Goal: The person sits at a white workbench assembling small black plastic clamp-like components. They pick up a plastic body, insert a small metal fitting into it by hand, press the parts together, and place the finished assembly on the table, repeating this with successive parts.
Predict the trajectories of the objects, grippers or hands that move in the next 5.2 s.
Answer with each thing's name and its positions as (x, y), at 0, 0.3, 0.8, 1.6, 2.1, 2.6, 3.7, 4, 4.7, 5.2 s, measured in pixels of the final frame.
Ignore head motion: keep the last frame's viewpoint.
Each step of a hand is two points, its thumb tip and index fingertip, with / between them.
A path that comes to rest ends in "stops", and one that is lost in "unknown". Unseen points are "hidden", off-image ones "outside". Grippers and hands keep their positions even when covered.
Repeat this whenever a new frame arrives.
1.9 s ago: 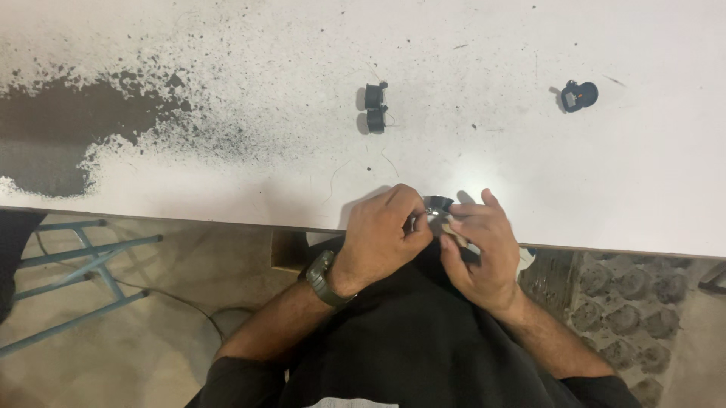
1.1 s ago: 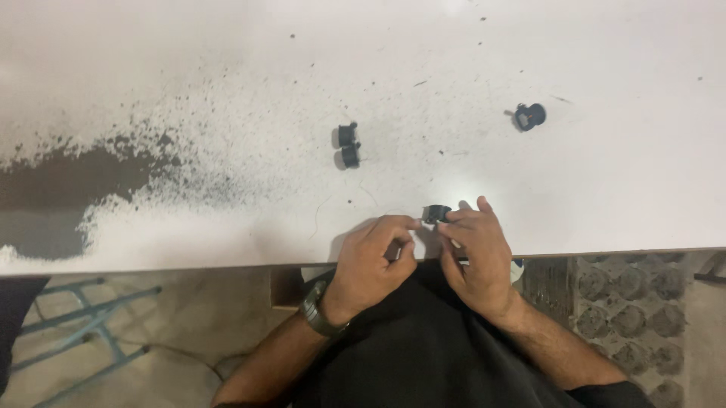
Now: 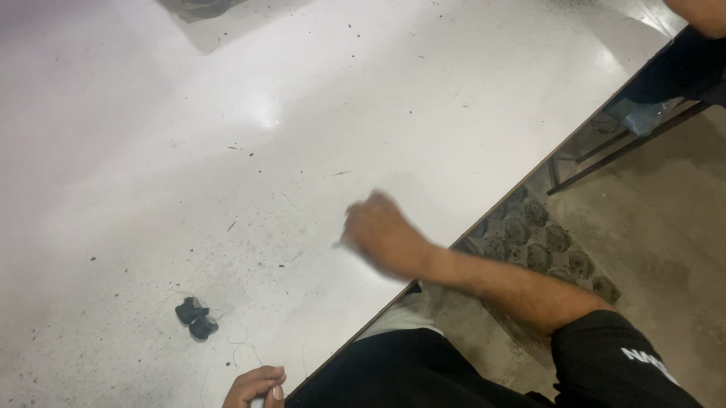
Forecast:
black plastic bobbin-shaped part: (421, 157) (473, 107) (511, 52) hidden hidden hidden hidden hidden hidden hidden
black plastic bobbin-shaped part: (443, 100) (483, 67) hidden hidden hidden hidden hidden hidden hidden hidden
black plastic bobbin-shaped part: (203, 328) (203, 328) (203, 328) (203, 328) (203, 326) (294, 325) (287, 332) stops
small blade with taped handle: (374, 177) (405, 170) (395, 181) (316, 333) (327, 291) (312, 282) (320, 292) (327, 334) stops
left hand: (276, 376)/(272, 376) (274, 379)/(272, 378) outside outside (218, 322)/(204, 318) (306, 337)/(297, 313) (301, 346)/(288, 341) (307, 345)/(294, 338) (308, 346)/(300, 343) (295, 346)/(291, 346)
right hand: (348, 246)/(359, 239) (408, 174)/(410, 162) (396, 189)/(398, 179) (322, 344)/(320, 340) (331, 299)/(329, 290) (325, 321)/(307, 301) (324, 327)/(310, 311) (330, 338)/(327, 325) (326, 337)/(321, 333) (327, 338)/(324, 335)

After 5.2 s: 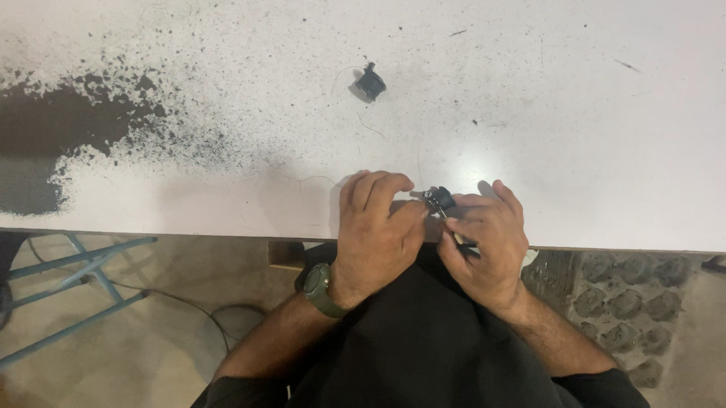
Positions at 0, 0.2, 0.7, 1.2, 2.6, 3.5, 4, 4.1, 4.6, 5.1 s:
black plastic bobbin-shaped part: (439, 199) (439, 200) (435, 199) (437, 198) (441, 211) (443, 216) (443, 215) (443, 216) (444, 216) (586, 96)
small blade with taped handle: (451, 229) (450, 228) (448, 226) hidden (455, 189) (477, 216) hidden hidden hidden (522, 168)
left hand: (421, 212)/(419, 209) (420, 215)/(421, 210) (421, 217)/(421, 215) (406, 218)/(403, 205) (421, 225)/(427, 216) (420, 223)/(414, 218) (428, 230)/(423, 228) (428, 230)/(423, 228) (429, 234)/(423, 230) (398, 83)/(353, 82)
right hand: (445, 227)/(454, 225) (447, 229)/(455, 229) (446, 227)/(453, 231) (455, 227)/(451, 227) (431, 225)/(447, 206) (454, 229)/(468, 223) (452, 233)/(460, 230) (452, 233)/(462, 229) (451, 236)/(453, 230) (526, 185)/(529, 179)

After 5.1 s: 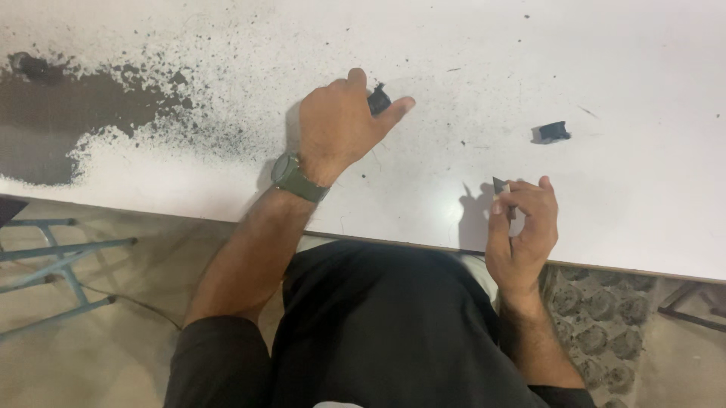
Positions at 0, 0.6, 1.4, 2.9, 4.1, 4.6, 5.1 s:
black plastic bobbin-shaped part: (552, 131) (590, 123) stops
black plastic bobbin-shaped part: (378, 102) (407, 210) (420, 212) stops
small blade with taped handle: (500, 188) (469, 195) (442, 196) (437, 196) (436, 239) (432, 235) (430, 240)
left hand: (400, 107)/(360, 102) (404, 224)/(411, 200) (410, 220)/(412, 212) (395, 221)/(392, 215) (414, 227)/(409, 217) (411, 228)/(409, 217) (417, 229)/(416, 222)
right hand: (503, 203)/(505, 198) (476, 213)/(461, 204) (429, 229)/(434, 206) (433, 230)/(420, 206) (431, 237)/(438, 232) (430, 235)/(436, 229) (425, 238)/(431, 232)

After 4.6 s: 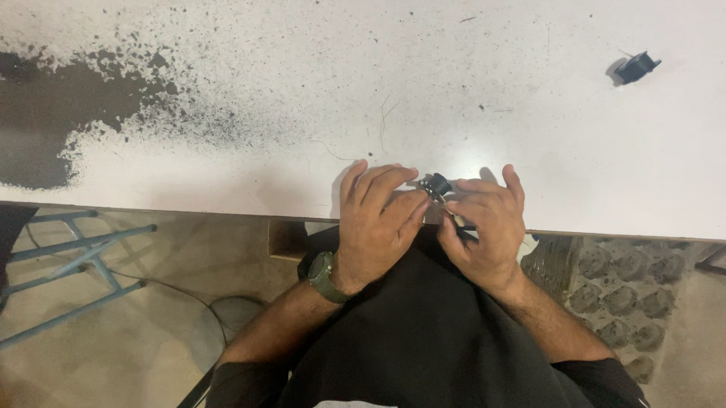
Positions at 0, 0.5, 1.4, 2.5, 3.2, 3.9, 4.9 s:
black plastic bobbin-shaped part: (437, 187) (435, 188) (434, 187) (439, 183) (437, 188) (438, 192) (449, 197)
small blade with taped handle: (449, 211) (447, 217) (445, 215) (456, 160) (458, 167) (458, 169) (458, 216)
left hand: (426, 206)/(423, 194) (433, 206)/(432, 199) (423, 203)/(423, 195) (423, 191)/(423, 179) (417, 197)/(418, 188) (420, 194)/(418, 188) (437, 207)/(431, 202)
right hand: (447, 210)/(453, 205) (442, 215)/(449, 208) (445, 214)/(450, 215) (436, 201)/(446, 170) (436, 205)/(449, 182) (437, 209)/(446, 182) (451, 223)/(461, 219)

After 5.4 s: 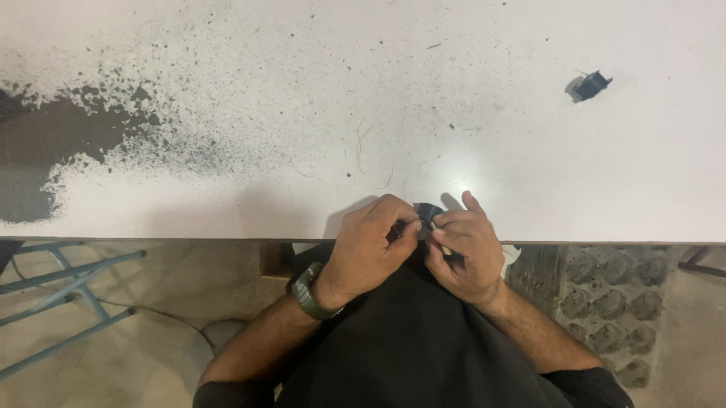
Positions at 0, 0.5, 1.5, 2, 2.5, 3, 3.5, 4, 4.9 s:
black plastic bobbin-shaped part: (427, 215) (435, 202) hidden hidden hidden hidden hidden hidden hidden
small blade with taped handle: (436, 230) (438, 211) (444, 171) (555, 148) (660, 127) (638, 126) (419, 197) (521, 141) (507, 144)
left hand: (416, 224)/(410, 218) (414, 220)/(414, 210) (330, 190)/(330, 182) (322, 196)/(321, 188) (324, 193)/(323, 187) (229, 236)/(228, 227) (316, 170)/(299, 137) (281, 214)/(285, 189) (159, 62)/(83, 15)
right hand: (429, 238)/(438, 233) (438, 225)/(444, 218) (436, 175)/(444, 164) (561, 138)/(571, 145) (659, 139)/(682, 128) (640, 136)/(631, 128) (433, 215)/(419, 216) (523, 159)/(530, 151) (513, 160)/(515, 149)

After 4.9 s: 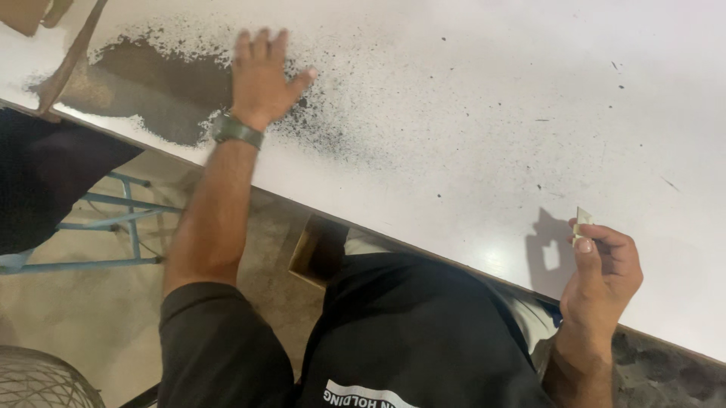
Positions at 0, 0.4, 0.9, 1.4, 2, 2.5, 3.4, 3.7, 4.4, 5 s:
small blade with taped handle: (582, 224) (575, 227) (603, 241) (512, 319) (625, 253) (681, 239) (574, 236) (537, 234) (506, 225) (498, 232)
black plastic bobbin-shaped part: (468, 180) (468, 180) (468, 180) (468, 180) (468, 180) (468, 180) (468, 180) (467, 190) (482, 237) (486, 239)
left hand: (322, 71)/(285, 24) (454, 222)/(472, 161) (524, 364)/(564, 291) (520, 367)/(557, 299) (529, 336)/(552, 246) (516, 403)/(499, 333) (475, 204)/(452, 167) (467, 204)/(460, 180) (482, 254)/(485, 217) (465, 254)/(472, 238)
right hand: (583, 239)/(588, 232) (575, 242)/(580, 233) (602, 330)/(603, 246) outside/(512, 312) outside/(661, 266) outside (574, 256)/(579, 246) (532, 238)/(546, 231) (503, 259)/(500, 234) (474, 257)/(494, 241)

